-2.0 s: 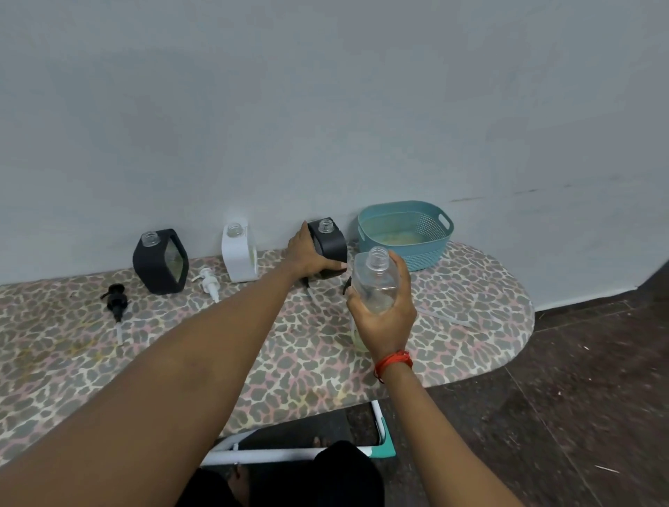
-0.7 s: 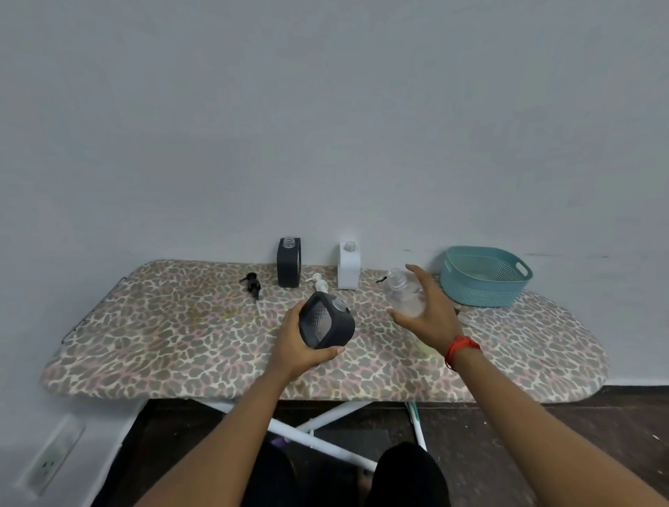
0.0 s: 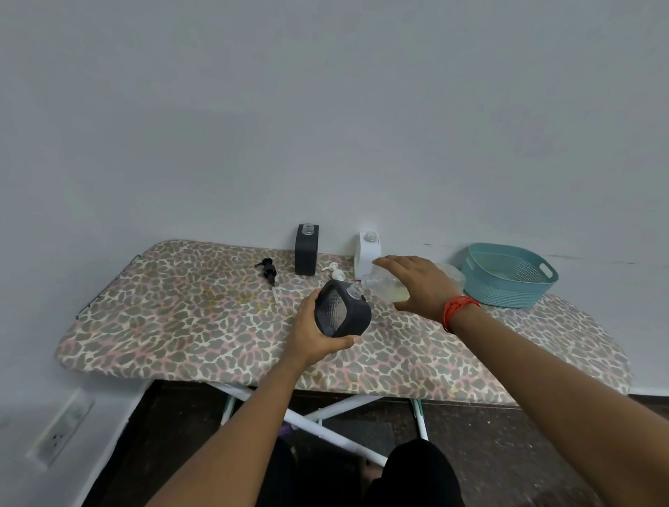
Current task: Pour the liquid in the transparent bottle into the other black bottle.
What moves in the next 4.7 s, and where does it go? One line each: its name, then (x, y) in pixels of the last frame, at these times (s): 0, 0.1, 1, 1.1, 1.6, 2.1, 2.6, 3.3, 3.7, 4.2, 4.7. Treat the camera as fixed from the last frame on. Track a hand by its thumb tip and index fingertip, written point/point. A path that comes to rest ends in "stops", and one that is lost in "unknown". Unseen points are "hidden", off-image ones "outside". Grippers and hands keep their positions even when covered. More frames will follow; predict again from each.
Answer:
transparent dish soap bottle: (413, 283) (413, 284) (416, 269) (416, 269) (415, 265) (415, 262) (412, 255) (396, 239) (387, 232) (387, 222) (379, 226)
black square bottle: (343, 309) (343, 309) (345, 310) (345, 310) (344, 310) (345, 310) (343, 310) (334, 310) (330, 309) stops
right hand: (394, 306)/(377, 261) (394, 306)/(376, 262) (413, 305)/(378, 269) (416, 303)/(378, 268) (419, 296)/(378, 267) (420, 283)/(375, 264) (411, 273)/(370, 262) (388, 262)/(352, 256) (379, 261)/(343, 255) (378, 250)/(347, 248) (372, 260)/(341, 257)

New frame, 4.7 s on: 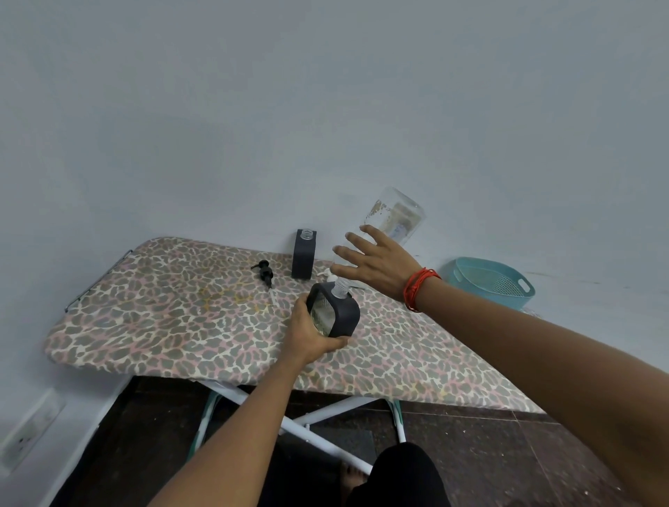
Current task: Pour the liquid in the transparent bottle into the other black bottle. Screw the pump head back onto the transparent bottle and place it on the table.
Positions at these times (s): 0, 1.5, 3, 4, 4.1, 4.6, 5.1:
transparent dish soap bottle: (380, 234) (406, 270) (479, 315) (381, 302) (378, 300) (370, 307) (368, 307)
black square bottle: (333, 310) (340, 309) (441, 269) (432, 273) stops
large black pump head with long tube: (464, 319) (464, 319) (464, 319) (464, 319) (464, 319) (464, 319) (444, 315)
left hand: (351, 341)/(314, 296) (354, 338)/(319, 293) (444, 295)/(418, 274) (388, 355)/(368, 311) (390, 348)/(366, 305) (388, 347)/(363, 311) (384, 347)/(357, 311)
right hand: (372, 266)/(343, 262) (389, 292)/(407, 246) (464, 316)/(497, 298) (381, 299)/(400, 273) (376, 298)/(394, 270) (409, 288)/(400, 278) (452, 314)/(455, 313)

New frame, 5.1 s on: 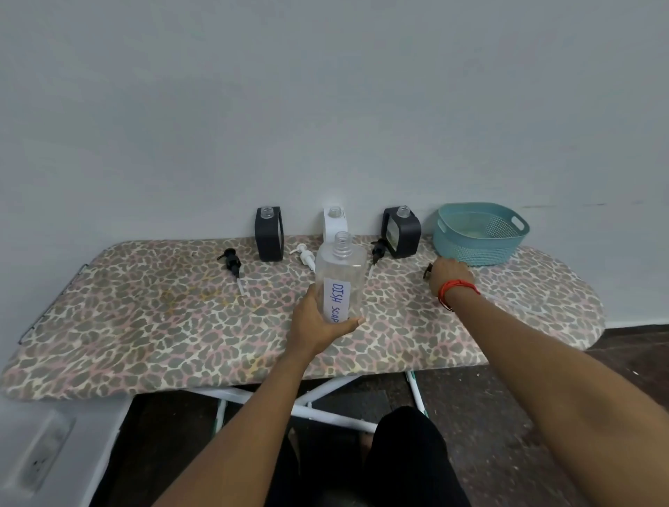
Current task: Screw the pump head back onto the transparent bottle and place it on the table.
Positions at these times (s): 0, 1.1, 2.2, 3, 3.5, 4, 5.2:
transparent dish soap bottle: (340, 281) (340, 281) (339, 284) (341, 283) (338, 285) (338, 265) (323, 254)
large black pump head with long tube: (430, 273) (397, 71) (340, 227) (343, 225) (338, 227) (359, 201) (339, 174)
left hand: (362, 321)/(331, 287) (362, 323)/(331, 287) (364, 321)/(332, 288) (364, 320)/(331, 288) (362, 322)/(331, 288) (354, 309)/(321, 273) (353, 303)/(302, 259)
right hand: (438, 270)/(443, 268) (385, 88)/(390, 79) (337, 238)/(342, 223) (319, 239)/(347, 224) (327, 245)/(338, 231) (335, 213)/(350, 210) (307, 194)/(348, 184)

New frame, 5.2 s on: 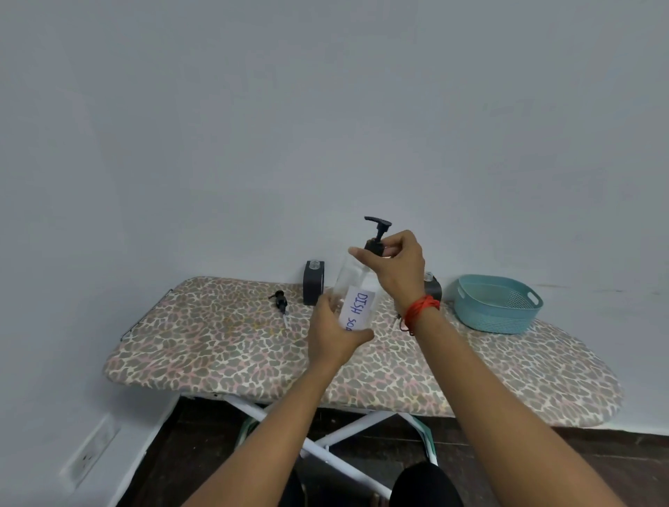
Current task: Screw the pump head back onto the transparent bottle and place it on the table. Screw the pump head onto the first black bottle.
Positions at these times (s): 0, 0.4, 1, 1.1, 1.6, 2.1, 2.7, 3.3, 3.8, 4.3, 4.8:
transparent dish soap bottle: (359, 294) (350, 298) (348, 298) (343, 299) (271, 297) (238, 279) stops
large black pump head with long tube: (376, 238) (359, 242) (363, 243) (356, 242) (270, 249) (237, 240) stops
small black pump head: (280, 302) (280, 302) (280, 302) (280, 302) (280, 302) (280, 302) (280, 302) (276, 295) (326, 310) (369, 320) (369, 321)
left hand: (378, 335)/(342, 298) (367, 341)/(339, 309) (359, 339)/(333, 304) (359, 339)/(329, 308) (292, 326)/(256, 310) (258, 300)/(225, 288) (247, 305)/(212, 298) (254, 340)/(242, 333) (262, 342)/(252, 327) (318, 300)/(295, 261) (326, 283)/(309, 280)
right hand: (353, 249)/(381, 246) (357, 256)/(361, 243) (348, 252)/(349, 247) (340, 252)/(343, 247) (332, 317)/(335, 314) (329, 342)/(329, 343) (328, 341)/(329, 343) (269, 303)/(279, 303) (321, 315)/(323, 321) (367, 323)/(368, 325) (366, 326)/(368, 326)

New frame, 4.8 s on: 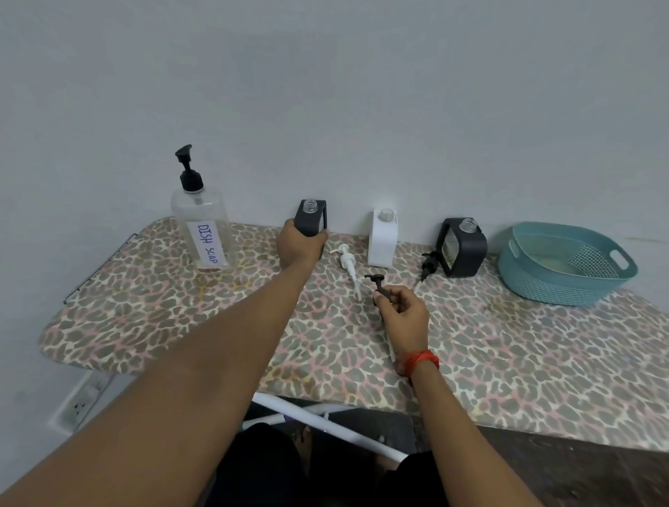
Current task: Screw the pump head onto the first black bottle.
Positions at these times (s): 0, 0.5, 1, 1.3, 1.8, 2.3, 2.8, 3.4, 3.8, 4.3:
black square bottle: (310, 223) (303, 239) (303, 293) (296, 290) (297, 275) (317, 291) (332, 297) (335, 299) (335, 307) (342, 304)
small black pump head: (382, 290) (383, 279) (358, 128) (307, 156) (317, 139) (342, 167) (346, 189) (356, 201) (347, 226) (359, 225)
left hand: (327, 232)/(305, 226) (304, 250)/(289, 231) (301, 310)/(289, 278) (303, 305)/(277, 259) (316, 276)/(282, 232) (327, 292)/(299, 255) (335, 304)/(316, 259) (339, 311)/(321, 268) (336, 318)/(319, 279) (344, 318)/(325, 271)
right hand: (377, 295)/(379, 295) (378, 279)/(386, 276) (354, 136)/(360, 109) (300, 170)/(304, 136) (257, 182)/(354, 143) (242, 203)/(323, 146) (295, 225)/(341, 155) (307, 239)/(361, 162) (346, 258)/(333, 223) (348, 261)/(345, 224)

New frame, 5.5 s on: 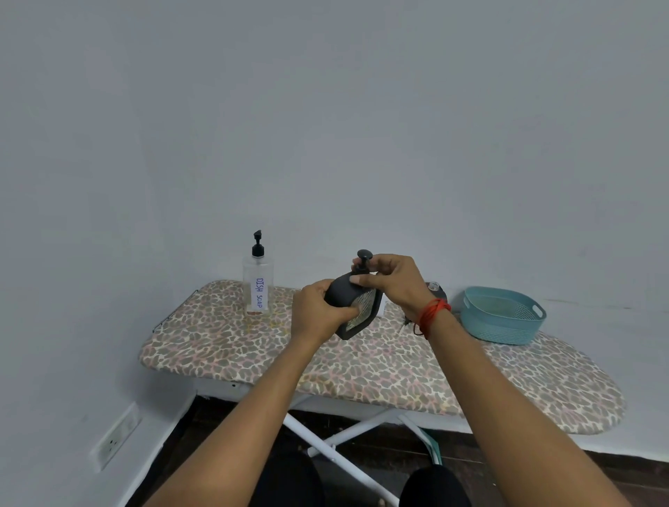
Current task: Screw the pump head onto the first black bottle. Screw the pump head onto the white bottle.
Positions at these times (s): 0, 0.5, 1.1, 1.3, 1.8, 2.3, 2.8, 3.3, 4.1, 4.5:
black square bottle: (354, 304) (352, 303) (320, 295) (317, 289) stops
white square bottle: (382, 305) (382, 305) (382, 305) (382, 305) (382, 305) (382, 305) (382, 305) (375, 296) (363, 307) (371, 290)
small black pump head: (362, 264) (359, 261) (322, 270) (318, 266) stops
white pump head: (353, 314) (353, 314) (353, 314) (353, 314) (353, 314) (378, 317) (407, 320) (424, 334) (428, 283) (406, 225)
left hand: (356, 311)/(349, 293) (359, 306)/(350, 295) (328, 297)/(316, 293) (327, 290)/(314, 288) (329, 297)/(306, 294) (324, 334)/(316, 325) (335, 327)/(321, 320) (395, 301)/(369, 297) (374, 319)/(358, 308) (379, 306)/(364, 296)
right hand: (354, 281)/(359, 271) (349, 271)/(364, 260) (383, 336)/(380, 334) (379, 335)/(377, 334) (376, 328)/(377, 334) (359, 305)/(355, 307) (403, 318)/(402, 322) (422, 329)/(425, 328) (424, 281)/(425, 280) (409, 226)/(409, 218)

